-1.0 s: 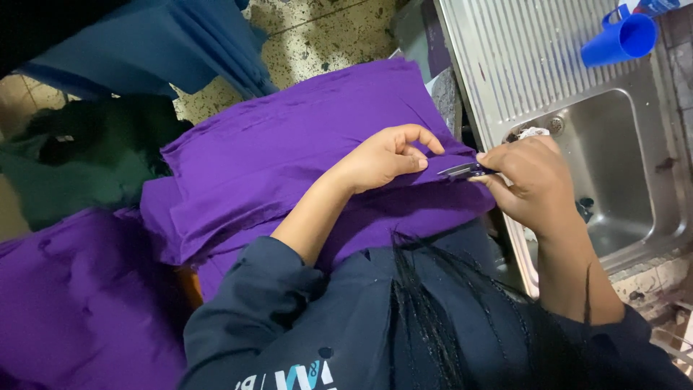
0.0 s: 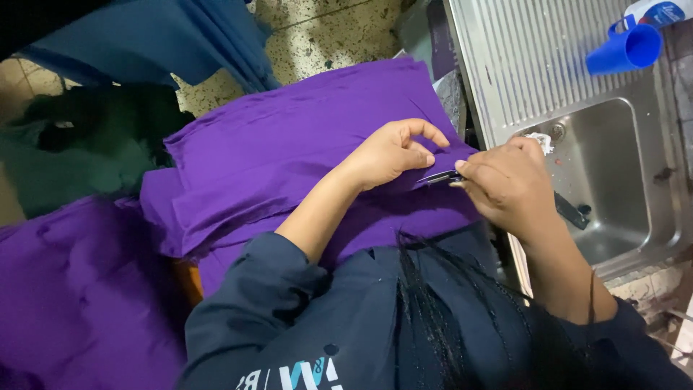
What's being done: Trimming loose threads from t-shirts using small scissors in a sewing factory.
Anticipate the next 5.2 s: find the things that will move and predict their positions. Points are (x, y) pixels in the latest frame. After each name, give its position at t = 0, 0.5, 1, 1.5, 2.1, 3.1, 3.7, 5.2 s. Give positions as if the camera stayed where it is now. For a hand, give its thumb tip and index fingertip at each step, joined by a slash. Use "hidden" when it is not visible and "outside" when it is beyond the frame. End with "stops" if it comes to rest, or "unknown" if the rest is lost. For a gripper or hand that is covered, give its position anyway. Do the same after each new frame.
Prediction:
small thread snips: (446, 177) (435, 180) (423, 180) (416, 179) (400, 178) (383, 188) (363, 189) (325, 196)
purple t-shirt: (323, 160) (314, 164) (310, 165) (308, 164) (304, 168) (302, 175) (297, 176) (294, 182)
left hand: (429, 160)/(443, 143) (411, 171)/(424, 156) (408, 167)/(419, 152) (404, 164)/(414, 150) (379, 175)/(384, 161) (373, 170)/(381, 156) (349, 178)/(358, 162) (319, 176)/(328, 160)
right hand: (459, 174)/(461, 171) (447, 178)/(450, 171) (431, 176)/(435, 172) (423, 176)/(426, 174) (412, 174)/(415, 172) (387, 182)/(390, 181) (369, 185)/(375, 181) (328, 191)/(329, 185)

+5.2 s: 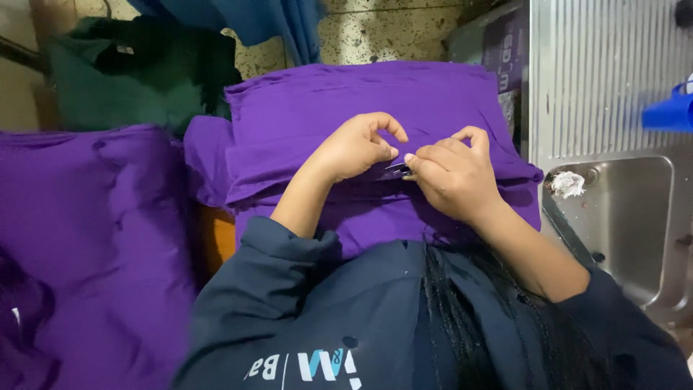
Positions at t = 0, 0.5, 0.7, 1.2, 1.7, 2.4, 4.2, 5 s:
small thread snips: (403, 170) (407, 166) (399, 170) (384, 167) (376, 169) (423, 144) hidden (348, 185)
purple t-shirt: (368, 152) (366, 152) (368, 151) (367, 152) (367, 152) (370, 154) (393, 157) (384, 159)
left hand: (392, 152)/(403, 139) (390, 151)/(401, 138) (390, 150)/(401, 138) (373, 153)/(380, 142) (362, 156)/(372, 143) (356, 140)/(363, 130) (223, 186)/(234, 174) (297, 175)/(285, 156)
right hand: (408, 166)/(410, 160) (414, 162)/(417, 160) (405, 164)/(407, 160) (391, 162)/(394, 159) (381, 164)/(386, 161) (421, 148)/(430, 135) unknown

